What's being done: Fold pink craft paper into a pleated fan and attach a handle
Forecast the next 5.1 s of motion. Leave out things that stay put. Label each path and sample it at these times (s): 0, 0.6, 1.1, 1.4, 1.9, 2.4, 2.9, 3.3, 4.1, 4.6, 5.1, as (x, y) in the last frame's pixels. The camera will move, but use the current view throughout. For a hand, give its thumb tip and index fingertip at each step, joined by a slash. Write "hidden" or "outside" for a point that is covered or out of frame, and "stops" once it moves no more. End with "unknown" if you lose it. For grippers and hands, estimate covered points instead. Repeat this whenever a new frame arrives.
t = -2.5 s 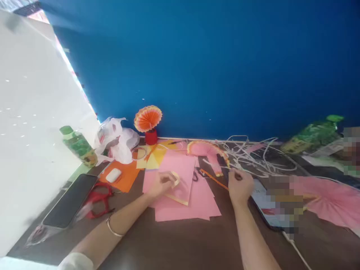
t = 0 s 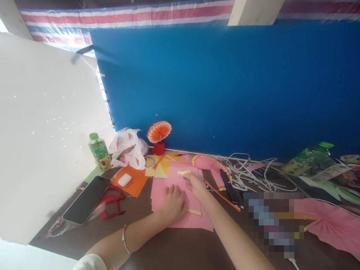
yellow paper strip: hidden (191, 182) (183, 184) (177, 184) (175, 186) stops
pink paper sheet with yellow edging: (184, 188) (184, 193) (199, 191) (194, 188) stops
left hand: (184, 202)/(183, 195) (178, 199)/(179, 187) (182, 212)/(179, 196) (185, 215)/(181, 194) (184, 218)/(181, 196) (183, 218)/(180, 197) (184, 219)/(180, 197) (184, 218)/(181, 198) (184, 219)/(180, 197) (184, 218)/(180, 197) (181, 223)/(180, 203)

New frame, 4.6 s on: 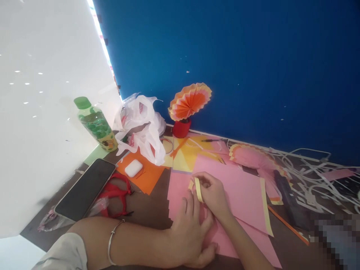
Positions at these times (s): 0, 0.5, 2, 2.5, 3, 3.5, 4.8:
yellow paper strip: (198, 188) (202, 193) (202, 219) (200, 225) (203, 232) (206, 203) (198, 197)
left hand: (218, 246)/(211, 208) (217, 257)/(213, 219) (192, 240)/(198, 205) (193, 248)/(201, 212) (192, 248)/(202, 212) (192, 248)/(203, 212) (190, 226)/(195, 202)
right hand: (194, 180)/(193, 178) (193, 184)/(193, 184) (201, 204)/(195, 206) (204, 219)/(194, 217) (213, 235)/(198, 230) (197, 195)/(197, 197) (197, 194)/(195, 192)

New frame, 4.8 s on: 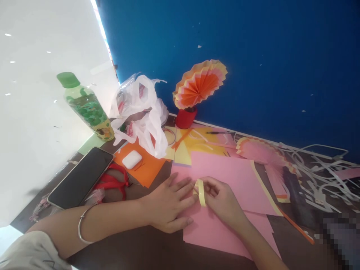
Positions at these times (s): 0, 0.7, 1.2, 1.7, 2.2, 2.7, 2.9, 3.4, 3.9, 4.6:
yellow paper strip: (201, 192) (201, 191) (202, 191) (202, 192) (199, 195) (199, 193) (200, 193) (200, 191) (202, 187) (202, 183)
left hand: (191, 222)/(197, 197) (189, 210)/(186, 204) (181, 194)/(187, 192) (187, 221)/(195, 199) (188, 221)/(194, 200) (188, 220)/(192, 201) (189, 221)/(195, 199) stops
right hand: (200, 189)/(197, 187) (200, 189)/(196, 186) (199, 190)/(196, 187) (199, 187)/(196, 187) (199, 188)/(195, 185) (199, 185)/(194, 181) (198, 183)/(196, 176) (194, 179)/(194, 181) (193, 179)/(194, 178) (197, 176)/(197, 177)

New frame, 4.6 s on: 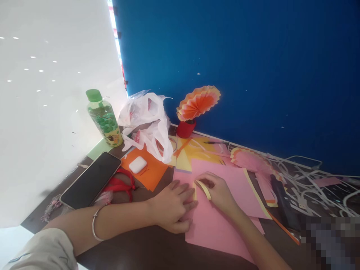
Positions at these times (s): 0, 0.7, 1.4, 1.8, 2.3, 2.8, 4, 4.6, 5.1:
yellow paper strip: (202, 187) (198, 183) (193, 182) (193, 182) (193, 185) stops
orange paper strip: (183, 146) (183, 146) (183, 146) (183, 146) (183, 146) (183, 146) (182, 143) (210, 165) (252, 205)
left hand: (190, 222)/(196, 203) (191, 223)/(196, 203) (190, 222)/(195, 203) (191, 222)/(195, 203) (190, 222)/(196, 203) (190, 221)/(196, 204) (184, 150)/(179, 150) (204, 170)/(203, 174) (233, 216)/(225, 216)
right hand: (197, 182)/(197, 182) (195, 179)/(196, 183) (195, 175)/(197, 180) (194, 171)/(198, 174) (192, 161)/(201, 167) (200, 150)/(203, 160) (221, 207)/(214, 204) (219, 209)/(212, 197) (255, 204)/(262, 200)

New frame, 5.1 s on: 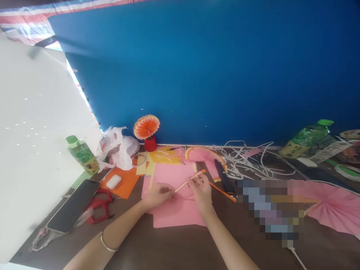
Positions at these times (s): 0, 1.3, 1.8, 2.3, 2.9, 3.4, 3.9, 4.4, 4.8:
orange paper strip: (189, 181) (172, 177) (165, 178) (164, 178) (164, 179) (162, 180) (170, 188) (155, 184) (152, 184)
left hand: (177, 191)/(177, 195) (171, 188)/(174, 193) (172, 192)/(174, 197) (171, 192)/(173, 200) (171, 193)/(171, 201) (171, 192)/(175, 196) (162, 192)/(163, 196) (148, 181)/(145, 189) (145, 180)/(142, 188)
right hand: (187, 178)/(196, 175) (178, 189)/(175, 189) (176, 190)/(172, 190) (176, 191)/(172, 191) (176, 191)/(172, 191) (177, 189)/(174, 190) (192, 179)/(190, 181) (215, 175)/(212, 177) (202, 178)/(201, 172)

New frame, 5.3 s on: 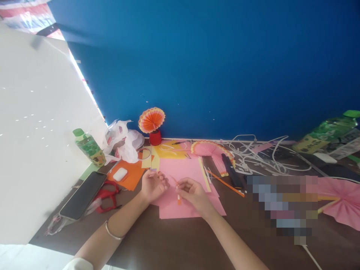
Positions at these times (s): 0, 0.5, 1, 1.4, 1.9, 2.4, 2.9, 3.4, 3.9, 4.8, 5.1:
orange paper strip: (178, 187) (185, 176) (174, 171) (176, 172) (174, 171) (173, 174) (173, 173) (173, 173) (172, 170) (172, 173) (173, 173)
left hand: (157, 173)/(160, 177) (182, 191)/(183, 195) (177, 189)/(181, 191) (177, 190)/(181, 189) (177, 186)/(181, 187) (176, 189)/(182, 188) (177, 190)/(182, 189) (177, 190)/(182, 189) (177, 186)/(181, 189) (177, 189)/(182, 191) (177, 190)/(182, 191)
right hand: (177, 189)/(179, 185) (185, 178)/(189, 178) (182, 187)/(177, 186) stops

